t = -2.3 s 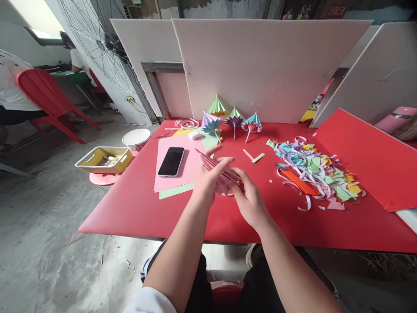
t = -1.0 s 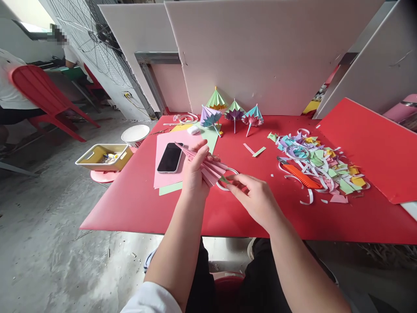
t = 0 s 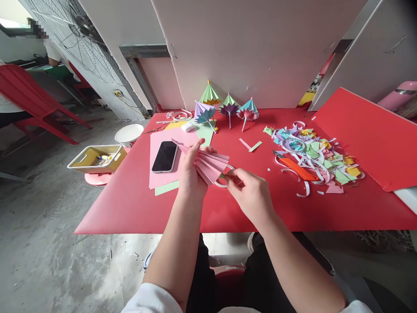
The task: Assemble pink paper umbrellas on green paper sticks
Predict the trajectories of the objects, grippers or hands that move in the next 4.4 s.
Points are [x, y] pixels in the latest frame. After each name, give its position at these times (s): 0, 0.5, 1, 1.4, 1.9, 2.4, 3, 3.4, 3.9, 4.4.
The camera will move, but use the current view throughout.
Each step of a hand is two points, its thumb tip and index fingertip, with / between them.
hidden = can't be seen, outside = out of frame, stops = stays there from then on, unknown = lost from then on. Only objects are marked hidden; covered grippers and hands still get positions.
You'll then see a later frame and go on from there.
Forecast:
pink paper umbrella canopy with green lining: [209, 164] [206, 164] [197, 162] [199, 165] [204, 171] [208, 170] [253, 137] [261, 136] [254, 130] [265, 136]
green paper stick with pink tip: [222, 177] [220, 175] [222, 174] [231, 185] [224, 205] [224, 205] [240, 173] [246, 164] [242, 165] [253, 165]
left hand: [199, 140]/[203, 141] [197, 142]/[197, 146] [187, 143]/[189, 147] [188, 141]/[191, 145] [200, 143]/[203, 147] [201, 142]/[210, 145] [225, 154]/[225, 164] [252, 170]/[250, 184] [244, 158]/[249, 172] [255, 165]/[254, 178]
right hand: [229, 178]/[224, 177] [227, 177]/[225, 181] [231, 181]/[231, 171] [273, 179]/[247, 182] [219, 192]/[211, 202] [219, 191]/[216, 203] [245, 160]/[244, 161] [250, 157]/[247, 164] [257, 154]/[247, 161] [262, 151]/[249, 153]

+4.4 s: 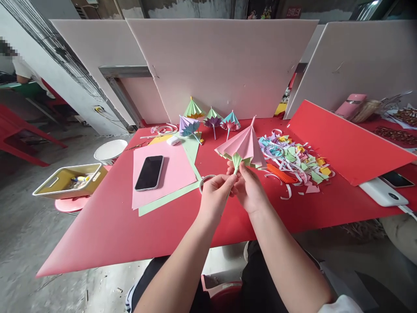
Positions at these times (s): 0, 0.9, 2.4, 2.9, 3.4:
pink paper umbrella canopy with green lining: [243, 147] [263, 158] [288, 175] [300, 173] [303, 175]
green paper stick with pink tip: [235, 175] [242, 181] [267, 198] [272, 198] [263, 201]
left hand: [236, 175]/[238, 187] [241, 187]/[239, 195] [262, 207]/[257, 212] [257, 213]/[253, 218] [240, 214]/[239, 218]
right hand: [241, 161]/[231, 164] [319, 143]/[291, 141] [304, 148]/[301, 163] [317, 148]/[314, 163] [322, 148]/[316, 163]

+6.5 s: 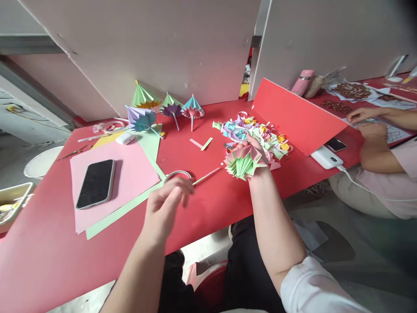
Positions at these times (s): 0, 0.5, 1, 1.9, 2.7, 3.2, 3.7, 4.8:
pink paper umbrella canopy with green lining: [244, 161] [226, 166] [225, 167] [226, 166] [227, 163] [229, 163] hidden [234, 161]
green paper stick with pink tip: [193, 184] [177, 194] [177, 194] [177, 194] [177, 194] [177, 194] [178, 183] [164, 184]
left hand: [184, 188]/[187, 204] [215, 235]/[203, 238] [202, 221]/[201, 236] [179, 195]/[193, 229] [215, 188]/[217, 185] [204, 183]/[204, 180] [188, 181]/[192, 179] [175, 187]/[184, 182]
right hand: [251, 134]/[249, 146] [231, 137]/[230, 151] [230, 138]/[232, 151] [232, 136]/[234, 151] [235, 134]/[236, 150] [239, 133]/[239, 150] unknown

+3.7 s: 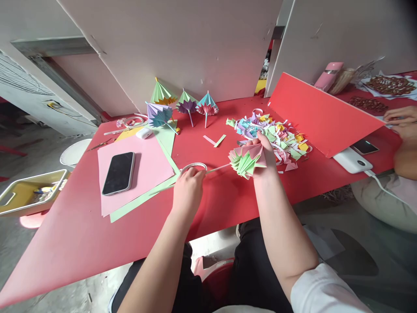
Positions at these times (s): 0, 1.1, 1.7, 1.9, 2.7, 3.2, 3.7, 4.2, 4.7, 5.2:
pink paper umbrella canopy with green lining: hidden [248, 159] [246, 159] [246, 160] [252, 157] [262, 152] [267, 150] stops
green paper stick with pink tip: [192, 177] [182, 177] [183, 178] [187, 179] [198, 186] [220, 190] [230, 192] [229, 194] [237, 195] [237, 196]
left hand: [201, 176]/[205, 175] [191, 181]/[199, 176] [193, 181]/[201, 178] [193, 182]/[202, 179] [204, 189]/[211, 184] [225, 191]/[226, 187] [233, 193]/[232, 190] [234, 193]/[231, 191] [239, 195]/[237, 194] [239, 194]/[236, 194]

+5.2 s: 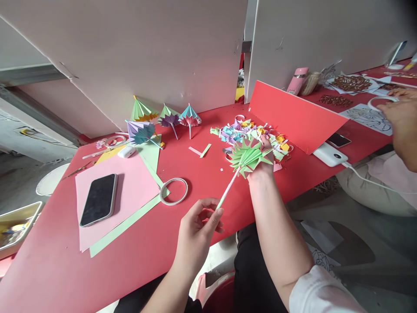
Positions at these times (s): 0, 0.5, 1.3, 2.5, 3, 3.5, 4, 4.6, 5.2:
pink paper umbrella canopy with green lining: [249, 156] [248, 156] [248, 157] [244, 159] [245, 160] [246, 161] [235, 163] [215, 173] [211, 179]
green paper stick with pink tip: [216, 212] [219, 211] [205, 206] [198, 205] [199, 206] [199, 206] [182, 204] [187, 212] [193, 221]
left hand: [222, 207]/[220, 206] [224, 208]/[222, 206] [211, 204]/[212, 202] [204, 204]/[204, 201] [206, 203]/[206, 202] [205, 204]/[207, 203] [201, 197]/[199, 189] [193, 194]/[197, 188] [195, 200]/[205, 197]
right hand: [264, 135]/[256, 142] [266, 137]/[261, 148] [266, 136]/[260, 148] [261, 135]/[257, 149] [262, 136]/[257, 148] [261, 135]/[257, 147] [254, 135]/[249, 150] [232, 142]/[229, 158] [223, 146]/[221, 161]

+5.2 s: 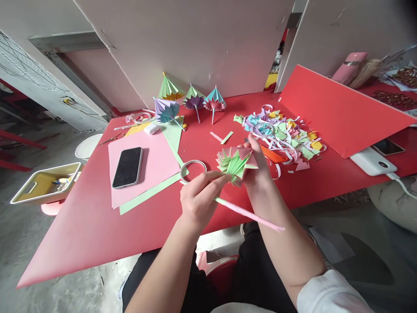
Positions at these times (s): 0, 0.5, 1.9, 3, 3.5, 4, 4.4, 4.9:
pink paper umbrella canopy with green lining: [236, 164] hidden [256, 157] stops
green paper stick with pink tip: [218, 200] [208, 185] [188, 190] [185, 193] [189, 199] [193, 202] [190, 204] [196, 202]
left hand: [221, 181]/[233, 179] [213, 184]/[220, 173] [202, 184]/[206, 182] [206, 185]/[207, 182] [213, 191]/[213, 188] [213, 194]/[213, 190] [211, 195]/[211, 194] [215, 193]/[217, 185]

